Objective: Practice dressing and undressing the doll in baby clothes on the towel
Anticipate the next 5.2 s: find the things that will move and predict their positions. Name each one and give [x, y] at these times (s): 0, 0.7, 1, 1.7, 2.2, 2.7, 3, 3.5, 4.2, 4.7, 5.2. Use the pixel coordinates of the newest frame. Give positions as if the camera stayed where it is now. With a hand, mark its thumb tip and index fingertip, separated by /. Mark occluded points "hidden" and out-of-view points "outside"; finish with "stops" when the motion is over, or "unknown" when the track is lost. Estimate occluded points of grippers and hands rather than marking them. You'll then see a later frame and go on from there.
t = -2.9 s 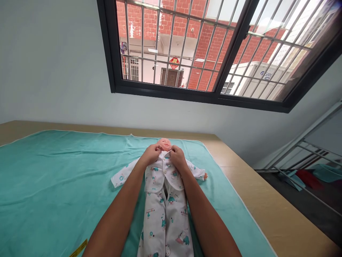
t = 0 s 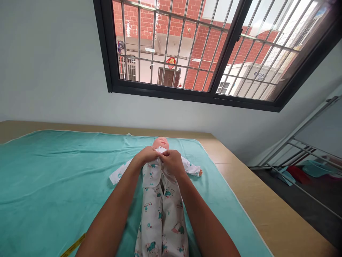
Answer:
baby doll with white cloth body: [161, 173] [161, 173] [161, 173] [161, 173] [161, 173] [161, 173] [161, 173] [161, 173] [153, 166] stops
white baby shirt with teal print: [159, 168] [160, 164] [160, 162] [161, 163] [161, 162] [162, 161] [175, 163] [161, 163] [167, 164] [167, 163] [143, 171]
left hand: [159, 157]/[157, 158] [161, 165]/[159, 167] [161, 167]/[161, 171] [159, 165]/[158, 173] [161, 164]/[162, 169] [164, 166]/[160, 162] [150, 165]/[149, 166] [143, 162]/[143, 156] [138, 161]/[136, 159] [139, 160]/[136, 158] [131, 159]/[132, 154]
right hand: [161, 156]/[161, 159] [164, 169]/[163, 169] [163, 170]/[164, 174] [163, 169]/[166, 174] [164, 168]/[163, 173] [168, 166]/[167, 169] [196, 163]/[195, 163] [174, 162]/[173, 160] [145, 160]/[142, 154] [144, 162]/[136, 148] [149, 159]/[142, 152]

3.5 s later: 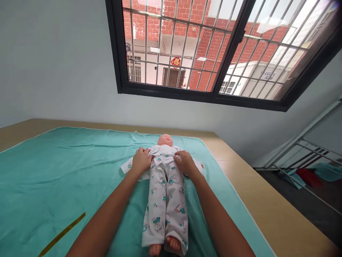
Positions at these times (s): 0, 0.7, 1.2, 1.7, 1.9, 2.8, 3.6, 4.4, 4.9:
white baby shirt with teal print: [166, 157] [167, 158] [167, 156] [146, 163] [146, 163] [143, 165] [185, 162] [188, 165] [189, 167]
left hand: [150, 155]/[149, 151] [145, 154]/[144, 153] [146, 154]/[143, 152] [140, 152]/[140, 149] [148, 152]/[146, 150] [134, 152]/[136, 149] [181, 158]/[182, 155] [180, 159]/[183, 156] [183, 160]/[183, 160]
right hand: [178, 156]/[177, 154] [151, 154]/[149, 149] [150, 155]/[143, 144] [155, 153]/[149, 147] [153, 153]/[151, 150] [151, 153]/[148, 147] [187, 156]/[187, 157] [193, 156]/[194, 158] [188, 156]/[191, 158]

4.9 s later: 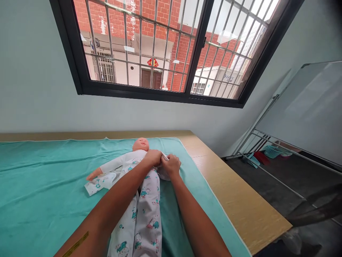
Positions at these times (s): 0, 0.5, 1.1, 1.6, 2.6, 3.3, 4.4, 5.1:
baby doll with white cloth body: [139, 161] [136, 160] [133, 160] [138, 160] [137, 165] [137, 165] hidden [136, 170]
white baby shirt with teal print: [162, 170] [162, 169] [163, 168] [163, 172] [162, 184] stops
white baby pants with teal print: [139, 212] [139, 212] [139, 212] [139, 212] [140, 221] [141, 220] [141, 228] [141, 254]
left hand: [159, 163]/[159, 162] [154, 158]/[158, 156] [150, 152]/[154, 149] [162, 160]/[165, 152] [139, 176]/[137, 173] [133, 183]/[134, 175] [158, 195]/[148, 182] [142, 248]/[140, 224]
right hand: [164, 157]/[167, 160] [169, 159]/[168, 158] [172, 162]/[169, 159] unknown

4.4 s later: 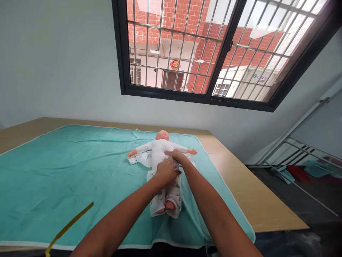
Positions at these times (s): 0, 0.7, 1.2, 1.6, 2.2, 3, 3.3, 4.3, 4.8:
white baby shirt with teal print: [145, 158] [145, 158] [145, 158] [145, 158] [145, 158] [145, 158] [145, 158] [145, 158] [181, 159]
white baby pants with teal print: [166, 191] [167, 203] [167, 205] [163, 207] [159, 212] [151, 222] [162, 223] [138, 176] [114, 181]
left hand: [179, 171]/[171, 162] [169, 196]/[167, 184] [168, 196]/[167, 202] [158, 188]/[160, 192] unknown

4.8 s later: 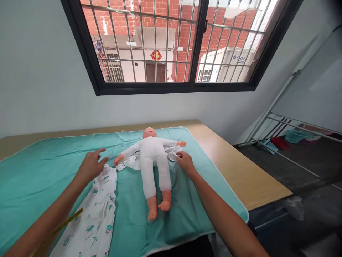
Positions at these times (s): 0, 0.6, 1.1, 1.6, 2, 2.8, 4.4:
baby doll with white cloth body: [153, 152] [154, 150] [149, 146] [150, 149] [146, 149] stops
white baby shirt with teal print: [172, 153] [175, 152] [169, 148] [191, 174] [190, 171] [202, 182] [90, 211]
white baby pants with teal print: [92, 214] [92, 214] [92, 214] [92, 214] [92, 214] [92, 214] outside
left hand: [115, 155]/[112, 150] [153, 135]/[148, 141] [148, 129]/[146, 134] [151, 135]/[146, 141] [174, 151]/[175, 141] [186, 143]/[179, 139] [85, 193]/[88, 189]
right hand: [179, 158]/[176, 154] [168, 151]/[168, 151] [170, 149]/[170, 151] [204, 167]/[206, 168] [202, 156]/[204, 156] [240, 153]/[241, 149] [83, 199]/[87, 195]

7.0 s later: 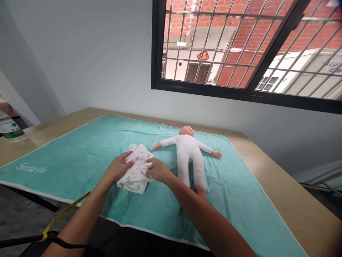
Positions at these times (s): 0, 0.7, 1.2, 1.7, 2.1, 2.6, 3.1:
baby doll with white cloth body: [189, 148] [189, 148] [190, 147] [220, 151] [220, 155] [227, 156] [229, 156]
left hand: [134, 162]/[134, 153] [165, 156]/[163, 152] [193, 144]/[185, 143] [222, 149]/[210, 146] [221, 153]/[209, 149] [230, 156]/[221, 152] [217, 164]/[212, 156]
right hand: [146, 174]/[145, 164] [182, 155]/[184, 149] unknown

